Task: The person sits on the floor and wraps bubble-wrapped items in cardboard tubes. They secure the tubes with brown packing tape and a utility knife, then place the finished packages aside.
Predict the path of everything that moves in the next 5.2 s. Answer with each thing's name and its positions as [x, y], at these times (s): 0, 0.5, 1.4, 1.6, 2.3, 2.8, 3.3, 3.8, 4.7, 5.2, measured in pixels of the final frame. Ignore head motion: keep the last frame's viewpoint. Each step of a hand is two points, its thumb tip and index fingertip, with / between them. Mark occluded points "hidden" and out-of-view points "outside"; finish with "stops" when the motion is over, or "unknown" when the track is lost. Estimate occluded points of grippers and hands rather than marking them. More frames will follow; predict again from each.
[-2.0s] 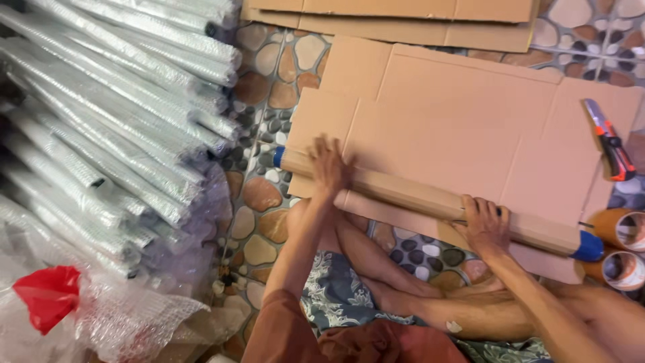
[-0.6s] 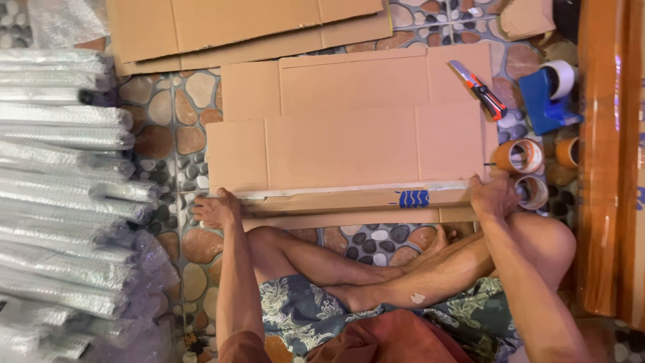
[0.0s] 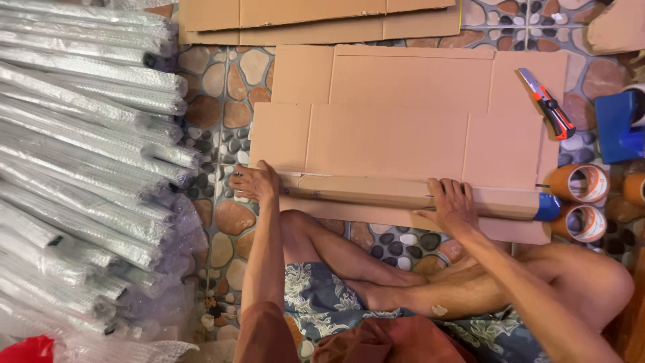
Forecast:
rolled cardboard tube with blue print: [398, 194] [400, 180] [383, 200] [390, 196] [385, 169] [382, 168] [381, 170] [388, 168] [329, 116] [414, 77]
left hand: [261, 165]/[238, 166] [362, 199]/[354, 166] [367, 219]/[360, 187] [372, 209]/[363, 177] [396, 187]/[380, 158] [394, 190]/[384, 145] [398, 186]/[381, 163] [367, 182]/[391, 143] [343, 112]/[337, 104] [413, 111]/[404, 58]
right hand: [417, 214]/[429, 179] [421, 199]/[430, 172] [430, 225]/[432, 190] [402, 210]/[421, 185] [405, 166]/[419, 143] [404, 195]/[417, 155] [426, 198]/[429, 159] [448, 190]/[463, 163] [363, 279]/[375, 252] [522, 183]/[539, 172]

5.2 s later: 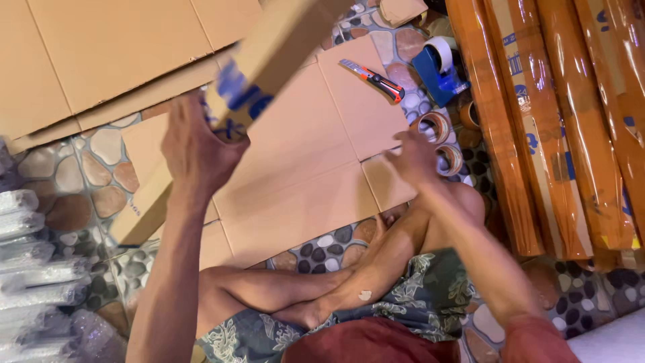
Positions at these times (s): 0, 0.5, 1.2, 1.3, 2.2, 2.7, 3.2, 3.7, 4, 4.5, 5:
rolled cardboard tube with blue print: [224, 111] [270, 198] [265, 199] [264, 199] [267, 200] [268, 199] [271, 197] [271, 195] [274, 193] [267, 199] [269, 200]
brown packing tape roll: [430, 128] [382, 155] [294, 211] [300, 214] [292, 214] [290, 215] [290, 213] [289, 216] [288, 214] [290, 215] [294, 216]
left hand: [243, 138]/[203, 98] [284, 212]/[260, 188] [270, 207]/[260, 187] [271, 209]/[258, 188] [272, 207]/[260, 188] [270, 202]/[261, 187] [285, 205]/[264, 187] [277, 200]/[261, 186] [274, 199]/[259, 186] [269, 202]/[260, 187] [269, 204]/[262, 187]
right hand: [386, 153]/[394, 138] [383, 164]/[390, 163] [299, 215]/[308, 216] [301, 207]/[312, 212] [291, 205]/[293, 197] [292, 225]/[277, 206] [292, 225]/[275, 202] [291, 218]/[278, 206] [290, 215]/[280, 217] [308, 226]/[311, 225] [321, 242]/[327, 245]

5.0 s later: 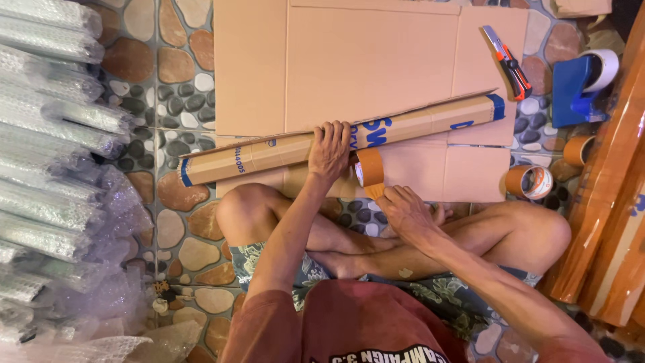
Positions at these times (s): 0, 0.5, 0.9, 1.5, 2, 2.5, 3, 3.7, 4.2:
rolled cardboard tube with blue print: [345, 139] [345, 144] [349, 145] [348, 133] [351, 107] [395, 175] [315, 153] [327, 148] [375, 130]
brown packing tape roll: [369, 167] [371, 171] [370, 168] [366, 144] [405, 188] [387, 201] [337, 184] [482, 168] [522, 173]
left hand: [342, 143]/[344, 123] [351, 152]/[344, 129] [343, 151]/[349, 130] [348, 141]/[341, 119] [348, 136]/[336, 98] [385, 151]/[380, 145] [335, 161]/[328, 137] [340, 147]/[330, 134] [452, 172]/[478, 122]
right hand: [383, 205]/[387, 210] [358, 121]/[363, 117] [348, 124]/[342, 102] [359, 147]/[373, 147] [392, 190]/[399, 188] [375, 198]/[388, 210] [332, 199]/[337, 189] [463, 162]/[476, 169] [519, 156]/[514, 166]

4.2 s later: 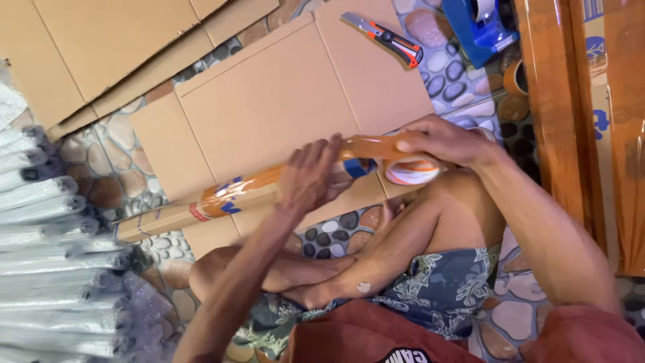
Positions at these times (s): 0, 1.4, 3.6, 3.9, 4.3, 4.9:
rolled cardboard tube with blue print: [242, 193] [250, 204] [270, 183] [237, 205] [238, 201] [198, 207]
brown packing tape roll: [411, 161] [344, 184] [129, 226] [129, 227] [108, 220] [93, 252]
left hand: [351, 186]/[340, 136] [352, 171]/[343, 177] [157, 209]/[112, 239] [151, 214]/[123, 239] [164, 208]/[151, 217] [132, 221]/[117, 235]
right hand: [397, 148]/[403, 156] [383, 170]/[376, 131] [356, 122]/[367, 106] [129, 221]/[128, 210] [102, 218]/[111, 216] [90, 256]/[102, 252]

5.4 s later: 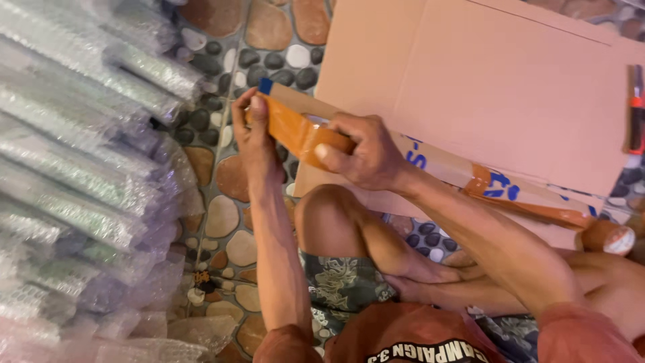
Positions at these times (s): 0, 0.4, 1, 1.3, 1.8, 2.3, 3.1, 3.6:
rolled cardboard tube with blue print: [448, 173] [370, 166] [395, 162] [401, 164] [588, 243] [503, 187] [437, 184] [441, 182]
brown packing tape roll: [329, 148] [580, 220] [566, 202] [561, 206] outside [626, 229] [547, 206] [579, 212]
left hand: [254, 100]/[253, 93] [175, 116]/[183, 108] [387, 146]/[367, 135] [500, 212]/[540, 179] [622, 304]/outside [640, 190]/[603, 198] [553, 218]/[529, 200] [605, 214]/[559, 215]
right hand: [316, 149]/[334, 147] [563, 226]/[606, 229] [549, 197]/[560, 204] [547, 202]/[551, 203] outside outside/[629, 225] [525, 241]/[555, 205] [551, 206]/[570, 177]

